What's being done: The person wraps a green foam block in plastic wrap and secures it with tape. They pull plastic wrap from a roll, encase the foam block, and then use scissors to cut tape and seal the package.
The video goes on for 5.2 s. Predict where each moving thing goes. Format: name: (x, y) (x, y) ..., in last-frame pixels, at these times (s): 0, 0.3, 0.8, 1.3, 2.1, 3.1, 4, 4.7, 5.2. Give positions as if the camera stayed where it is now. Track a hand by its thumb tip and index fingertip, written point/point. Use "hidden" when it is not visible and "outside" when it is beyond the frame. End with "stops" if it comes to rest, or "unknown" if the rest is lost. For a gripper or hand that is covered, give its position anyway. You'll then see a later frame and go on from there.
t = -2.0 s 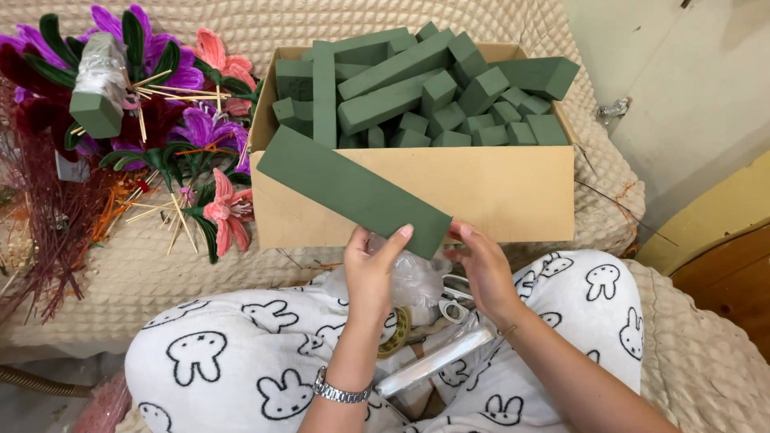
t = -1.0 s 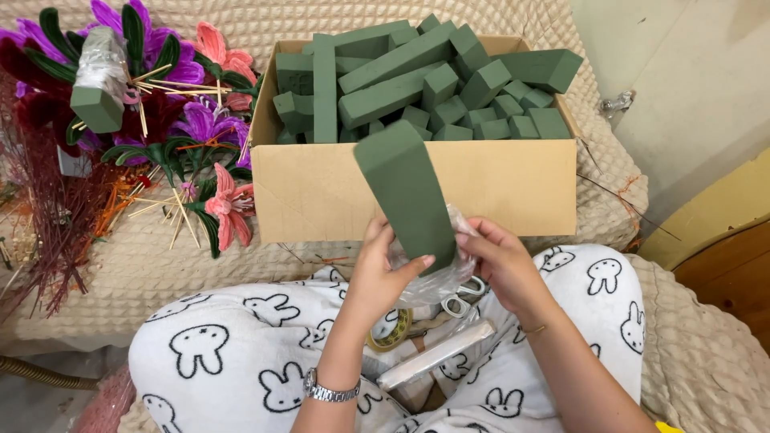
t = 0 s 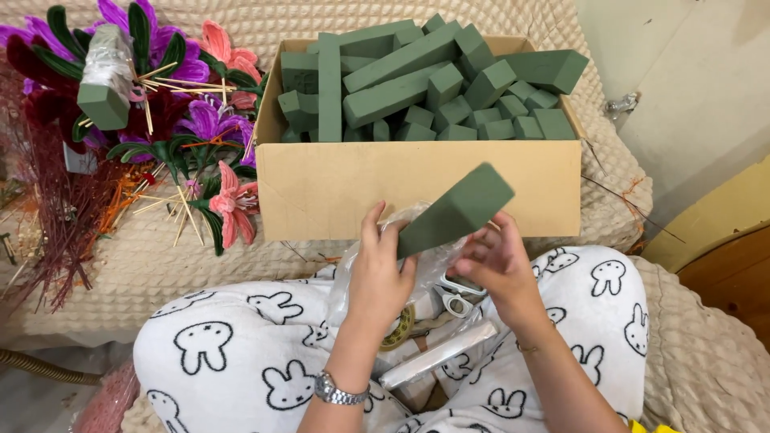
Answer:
green foam block: (451, 214) (486, 216) (491, 235) (464, 254) (461, 222) (440, 232) (445, 227) (516, 211) (461, 255)
clear plastic wrap sheet: (391, 259) (408, 261) (413, 279) (412, 274) (434, 248) (430, 246) (426, 247) (483, 235) (452, 293)
left hand: (415, 259)/(406, 225) (436, 270)/(419, 227) (397, 252)/(381, 218) (377, 233)/(351, 200) (420, 254)/(402, 239) (406, 256)/(381, 225) (395, 244)/(379, 231) (404, 249)/(397, 243) (434, 284)/(418, 257)
right hand: (456, 264)/(475, 214) (452, 250)/(486, 214) (487, 273)/(488, 245) (463, 285)/(464, 231) (496, 260)/(495, 229) (493, 248)/(521, 207) (482, 254)/(486, 254) (570, 224)/(536, 211) (488, 242)/(490, 240)

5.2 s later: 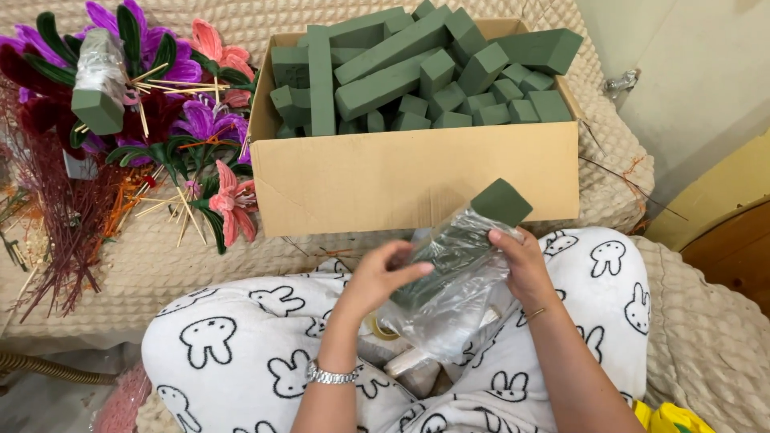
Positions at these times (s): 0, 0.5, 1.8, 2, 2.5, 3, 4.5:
green foam block: (460, 244) (440, 275) (358, 233) (361, 238) (368, 237) (390, 241) (383, 257)
clear plastic wrap sheet: (451, 283) (451, 301) (391, 221) (395, 223) (402, 221) (419, 232) (413, 248)
left hand: (432, 274)/(416, 248) (456, 270)/(448, 254) (349, 218)/(338, 212) (349, 220)/(338, 216) (359, 220)/(348, 213) (376, 222)/(364, 211) (379, 234)/(366, 217)
right hand: (487, 229)/(489, 227) (451, 255)/(455, 247) (466, 247)/(455, 231) (437, 265)/(436, 259) (444, 255)/(437, 253) (428, 288)/(430, 259) (417, 306)/(417, 269)

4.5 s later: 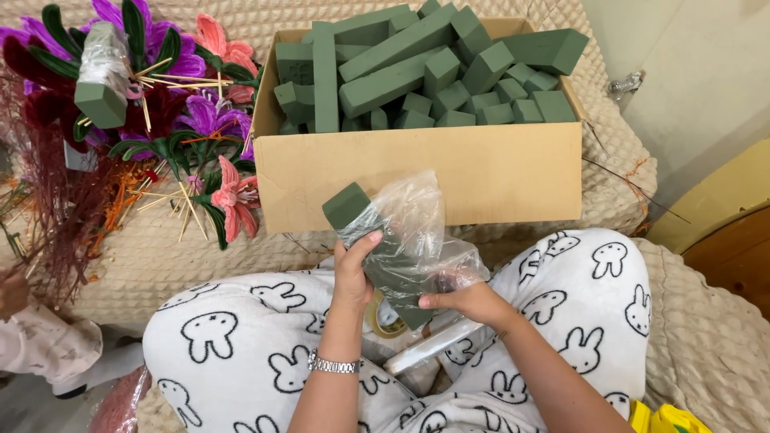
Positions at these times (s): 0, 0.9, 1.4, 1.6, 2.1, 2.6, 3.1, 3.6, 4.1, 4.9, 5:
green foam block: (385, 255) (405, 294) (395, 273) (386, 266) (354, 252) (367, 254) (368, 259) (369, 258) (391, 281) (358, 255) (365, 255)
clear plastic wrap sheet: (415, 247) (437, 309) (429, 274) (417, 263) (383, 234) (393, 237) (391, 241) (395, 244) (425, 280) (386, 235) (389, 235)
left hand: (382, 233)/(368, 215) (413, 264)/(411, 253) (393, 231)/(370, 230) (375, 223)/(380, 223) (321, 224)/(331, 217) (348, 226)/(344, 222) (340, 227)/(347, 227) (348, 223)/(347, 232) (388, 234)/(384, 236) (324, 224)/(333, 224) (334, 226)/(340, 227)
right hand: (419, 305)/(419, 267) (463, 246)/(463, 262) (481, 236)/(461, 236) (459, 259)/(456, 258) (458, 257)/(439, 251) (432, 256)/(435, 261) (450, 245)/(428, 249) (447, 247)/(439, 248) (453, 257)/(448, 262) (451, 264)/(419, 257) (427, 278)/(418, 250)

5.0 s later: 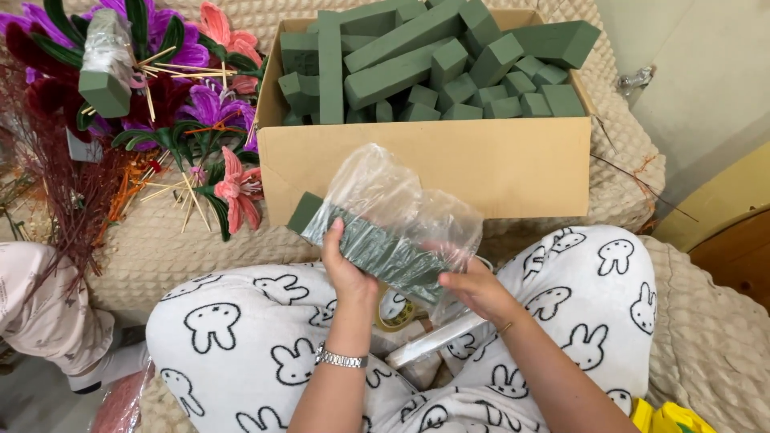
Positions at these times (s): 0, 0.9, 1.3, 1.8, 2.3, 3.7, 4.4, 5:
green foam block: (371, 248) (378, 254) (376, 256) (375, 252) (383, 246) (389, 249) (394, 256) (393, 249)
clear plastic wrap sheet: (395, 229) (400, 238) (400, 240) (405, 234) (413, 234) (414, 230) (409, 242) (404, 245)
left hand: (340, 218)/(346, 219) (354, 219)/(358, 221) (342, 219)/(352, 217) (367, 220)/(354, 221) (395, 225)/(369, 213) (394, 257)/(402, 221) (403, 273)/(396, 218) (399, 249)/(384, 213)
right hand: (433, 272)/(424, 244) (440, 253)/(427, 251) (479, 233)/(440, 231) (398, 301)/(399, 257) (406, 297)/(415, 239) (415, 304)/(418, 239) (416, 312)/(411, 257) (409, 291)/(412, 257)

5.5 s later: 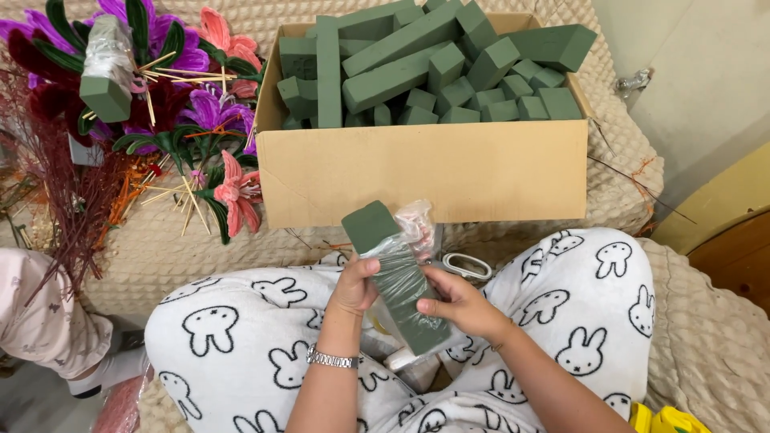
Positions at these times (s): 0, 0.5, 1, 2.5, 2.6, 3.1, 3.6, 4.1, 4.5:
green foam block: (397, 277) (403, 290) (389, 250) (419, 228) (416, 230) (406, 237) (415, 231) stops
clear plastic wrap sheet: (404, 277) (409, 294) (397, 270) (406, 249) (403, 249) (389, 248) (410, 248) (400, 252) (398, 255)
left hand: (381, 262)/(389, 224) (372, 265)/(419, 240) (401, 235)/(382, 217) (402, 227)/(372, 226) (411, 233)/(379, 220) (335, 212)/(339, 221) (410, 235)/(390, 223) (387, 226)/(380, 222) (365, 216)/(361, 211)
right hand: (412, 304)/(399, 271) (423, 305)/(404, 296) (392, 326)/(395, 263) (427, 290)/(438, 241) (427, 289)/(437, 241) (423, 293)/(433, 240) (423, 289)/(433, 238) (423, 292)/(429, 243) (422, 301)/(418, 266)

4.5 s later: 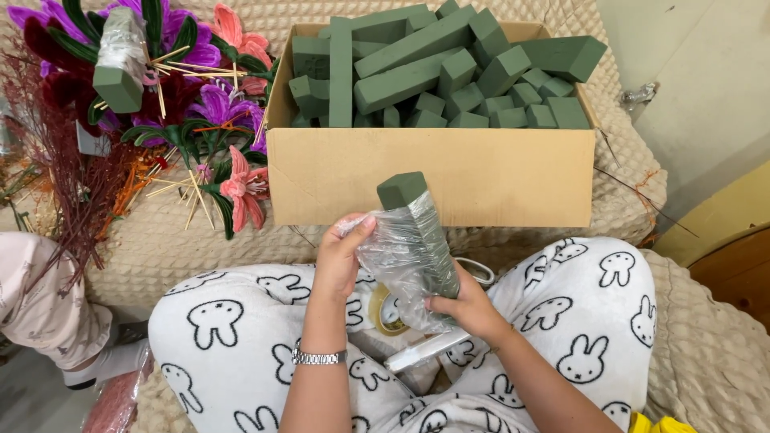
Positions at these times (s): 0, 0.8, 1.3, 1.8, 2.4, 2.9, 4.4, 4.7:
green foam block: (421, 238) (416, 287) (394, 255) (364, 248) (421, 262) (435, 268) (356, 258) (351, 257)
clear plastic wrap sheet: (405, 259) (426, 305) (406, 269) (380, 259) (429, 292) (442, 290) (371, 268) (366, 263)
left hand: (374, 218)/(370, 213) (368, 256)/(431, 231) (392, 217)/(374, 217) (350, 220)/(347, 224) (434, 246)/(420, 221) (452, 249)/(428, 232) (295, 235)/(333, 226) (297, 233)/(322, 218)
right hand: (427, 305)/(424, 270) (432, 323)/(411, 287) (426, 287)/(428, 263) (395, 318)/(384, 300) (426, 279)/(421, 248) (418, 283)/(425, 258) (377, 364)/(369, 352) (419, 307)/(362, 316)

